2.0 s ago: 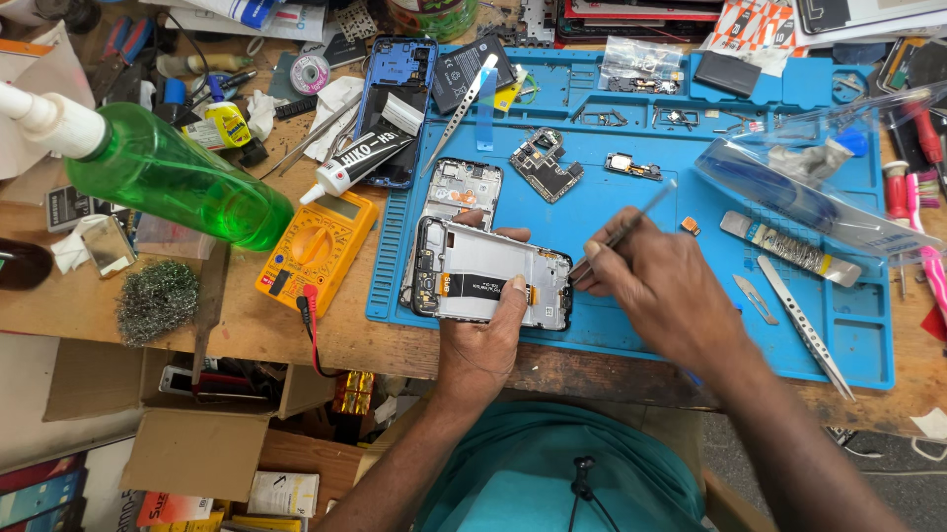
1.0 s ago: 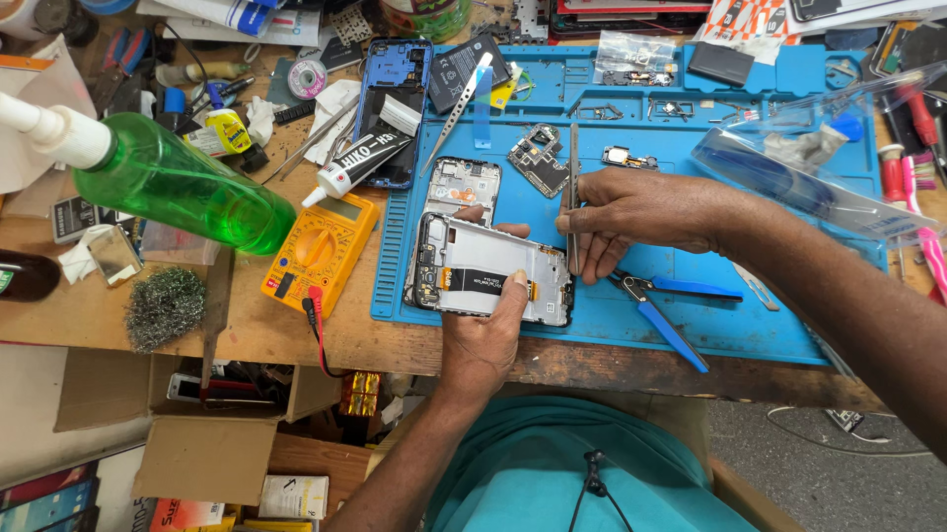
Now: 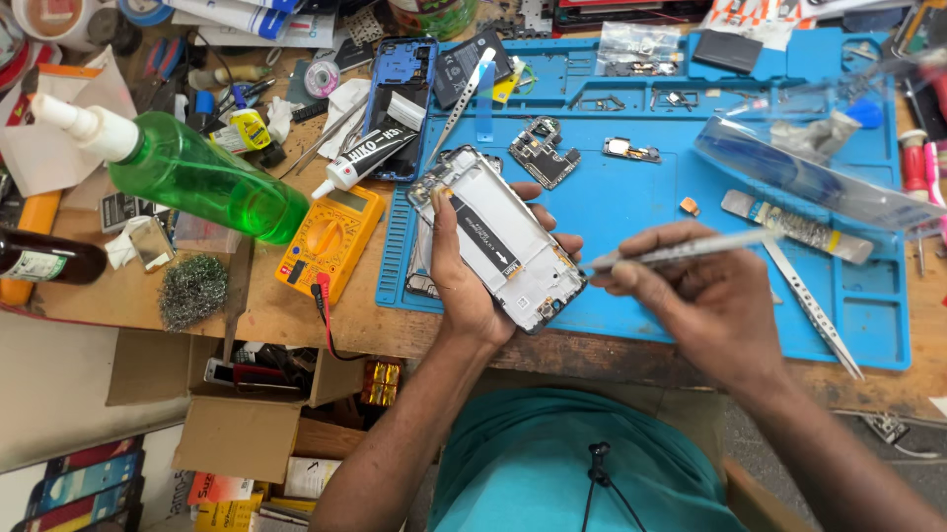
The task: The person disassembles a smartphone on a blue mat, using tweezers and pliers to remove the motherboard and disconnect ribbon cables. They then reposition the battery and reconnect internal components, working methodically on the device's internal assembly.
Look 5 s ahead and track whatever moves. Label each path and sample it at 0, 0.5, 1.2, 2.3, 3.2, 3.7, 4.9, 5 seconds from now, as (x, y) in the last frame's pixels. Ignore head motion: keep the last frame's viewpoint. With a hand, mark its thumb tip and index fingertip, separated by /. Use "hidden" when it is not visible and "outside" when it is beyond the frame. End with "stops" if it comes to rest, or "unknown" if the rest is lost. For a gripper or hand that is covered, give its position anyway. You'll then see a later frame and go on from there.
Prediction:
silver phone display frame with black ribbon cable: (497, 238) (495, 243) (495, 242) (499, 242) (475, 255) (544, 291) (543, 235) (551, 232)
silver perforated tweezers: (681, 250) (663, 284) (656, 276) (646, 262) (803, 262) (729, 250) (755, 179) (759, 173)
left hand: (429, 201)/(531, 192) (414, 202)/(526, 201) (415, 203)/(523, 204) (425, 199)/(531, 207) (485, 237)/(489, 205) (600, 360)/(552, 236) (572, 221)/(593, 191) (578, 220)/(603, 191)
right hand: (626, 276)/(627, 252) (611, 293)/(621, 274) (605, 288)/(614, 272) (599, 283)/(607, 267) (730, 272)/(732, 254) (654, 284)/(638, 268) (683, 206)/(679, 190) (693, 201)/(695, 179)

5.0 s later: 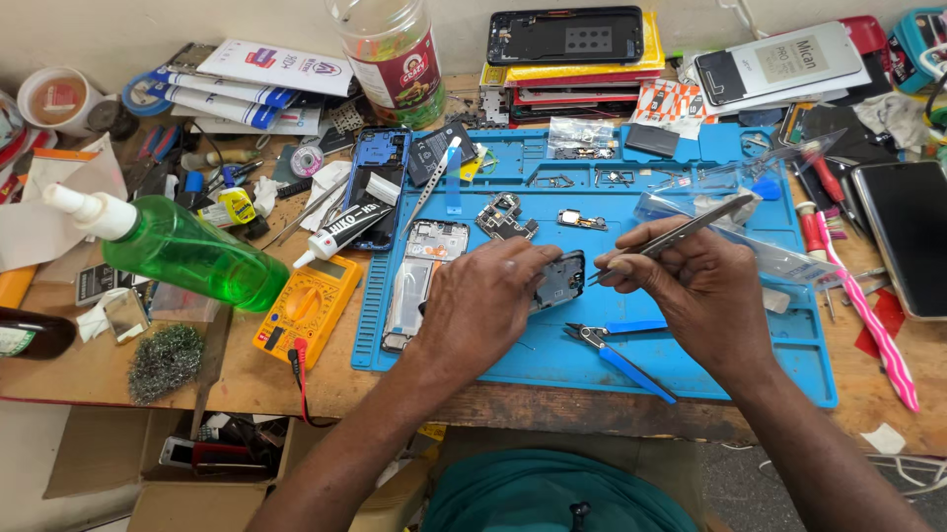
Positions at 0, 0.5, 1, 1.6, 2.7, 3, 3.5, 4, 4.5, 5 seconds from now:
silver phone display frame with black ribbon cable: (511, 288) (514, 265) (513, 264) (511, 267) (517, 277) (517, 278) (517, 289) (518, 311) (510, 299) (517, 275)
silver perforated tweezers: (673, 236) (667, 229) (653, 228) (643, 227) (644, 236) (636, 243) (617, 243) (697, 238) (642, 264) (733, 339)
left hand: (532, 277)/(552, 253) (555, 255)/(578, 234) (555, 252)/(575, 233) (558, 250)/(582, 220) (574, 252)/(588, 236) (576, 258)/(592, 230) (597, 254)/(602, 228) (561, 268)/(572, 263) (534, 336)/(548, 260) (535, 314)/(533, 224)
right hand: (625, 260)/(625, 242) (618, 257)/(619, 240) (610, 257)/(606, 247) (605, 256)/(603, 239) (619, 263)/(622, 245) (620, 265)/(614, 239) (607, 262)/(601, 200) (673, 256)/(687, 235) (614, 275)/(622, 262) (735, 359)/(738, 331)

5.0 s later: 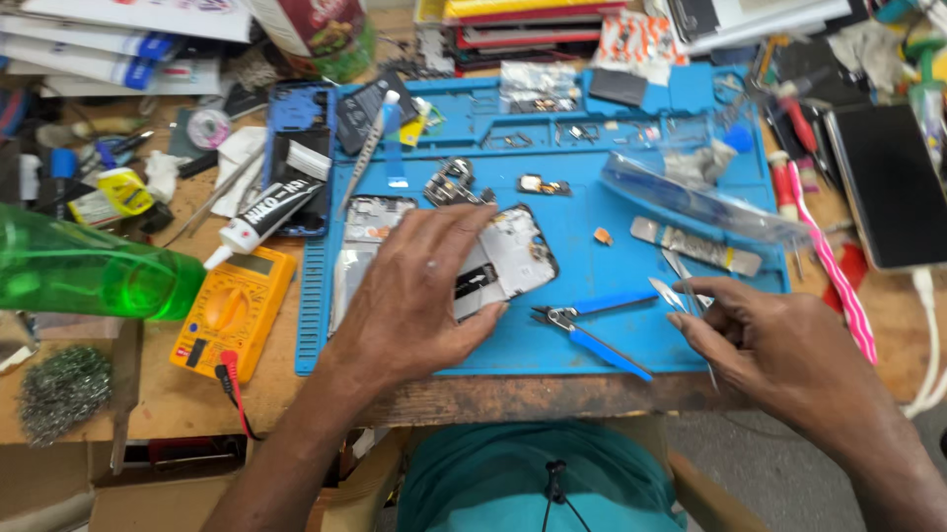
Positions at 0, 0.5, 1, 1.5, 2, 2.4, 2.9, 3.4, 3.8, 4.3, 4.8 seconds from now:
silver phone display frame with black ribbon cable: (471, 269) (476, 311) (469, 326) (449, 324) (444, 323) (444, 325) (457, 334) (475, 340) (470, 344) (464, 357) (461, 360)
silver perforated tweezers: (692, 313) (683, 306) (673, 298) (662, 290) stops
tiny camera module with copper connector: (602, 236) (600, 238) (543, 251) (503, 251) (493, 255) (488, 256) (490, 265) hidden hidden hidden hidden
left hand: (492, 311)/(484, 210) (506, 349)/(467, 257) (492, 387)/(449, 304) (464, 360)/(425, 285) (455, 354)/(420, 284) (453, 357)/(419, 286) (435, 319)/(452, 264) (460, 303)/(483, 271) (457, 291)/(483, 263) (464, 298)/(475, 286) (454, 302)/(466, 286)
right hand: (694, 334)/(696, 304) (607, 251)/(595, 239) (549, 255)/(537, 240) (507, 258)/(502, 243) (498, 263)/(488, 245) (504, 262)/(489, 251) (510, 257)/(498, 241) (602, 305)/(594, 281) (621, 320)/(617, 298) (607, 361)/(610, 337) (598, 376)/(598, 355)

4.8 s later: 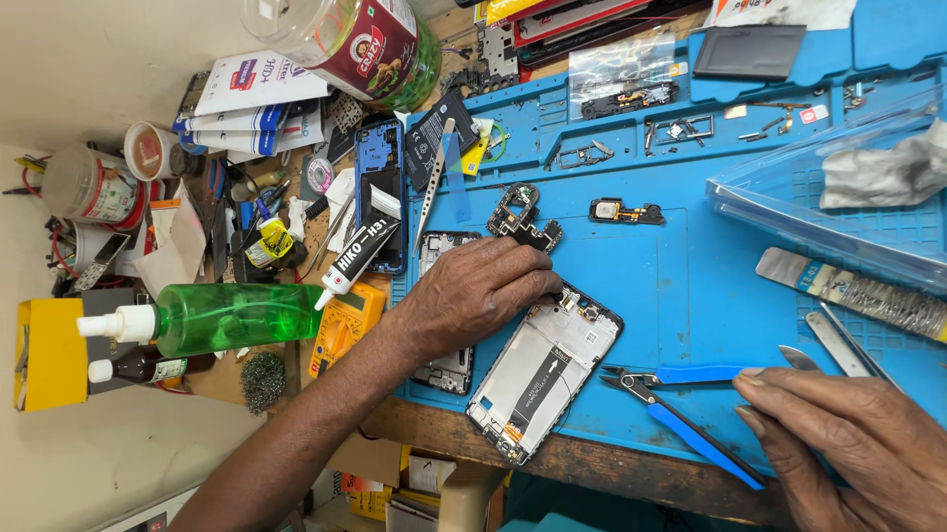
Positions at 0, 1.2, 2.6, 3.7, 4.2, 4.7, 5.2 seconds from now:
silver phone display frame with black ribbon cable: (543, 372) (542, 373) (543, 374) (546, 374) (556, 358) (576, 359) (651, 423)
blue-handled cutting pliers: (688, 403) (688, 403) (688, 403) (688, 403) (688, 403) (723, 429) hidden
left hand: (539, 302)/(552, 282) (535, 299)/(558, 280) (534, 306)/(555, 278) (533, 306)/(556, 274) (533, 328)/(532, 260) (600, 401)/(552, 282) (674, 495)/(577, 335)
right hand: (748, 410)/(748, 384) (749, 400)/(746, 370) (750, 406)/(745, 373) (756, 402)/(753, 371) (764, 396)/(760, 361) (715, 420)/(715, 361) (729, 356)/(709, 302)

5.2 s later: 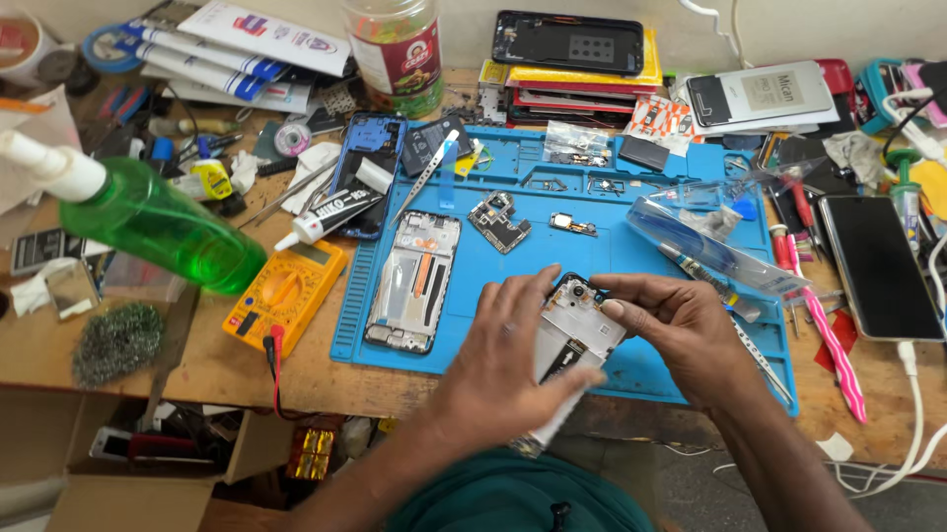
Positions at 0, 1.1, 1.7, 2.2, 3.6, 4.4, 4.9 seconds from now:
left hand: (595, 376)/(548, 264) (544, 296)/(559, 292) (549, 297)/(562, 288) (549, 296)/(563, 288) (547, 295)/(560, 286) stops
right hand: (609, 308)/(594, 282) (575, 303)/(569, 284) (575, 303)/(575, 280) (580, 305)/(581, 282) (575, 300)/(577, 280) stops

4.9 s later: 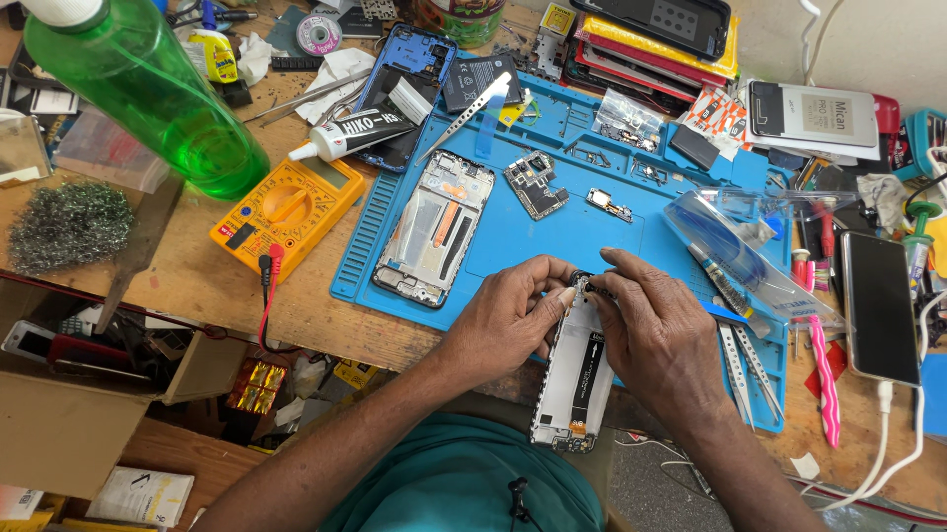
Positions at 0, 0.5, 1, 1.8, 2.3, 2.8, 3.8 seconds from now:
silver phone display frame with black ribbon cable: (576, 362) (578, 367) (585, 374) (594, 383) (595, 383) (594, 375) (588, 378)
left hand: (572, 292)/(577, 284) (573, 299)/(577, 294) (578, 302)/(581, 300) (571, 302)/(576, 302) (572, 308)/(576, 304) (574, 311)/(582, 307) (568, 295)/(580, 294)
right hand: (594, 300)/(603, 282) (596, 309)/(603, 289) (608, 328)/(615, 290) (638, 354)/(660, 326) (605, 348)/(620, 320) (596, 336)/(606, 313) (598, 319)/(594, 295)

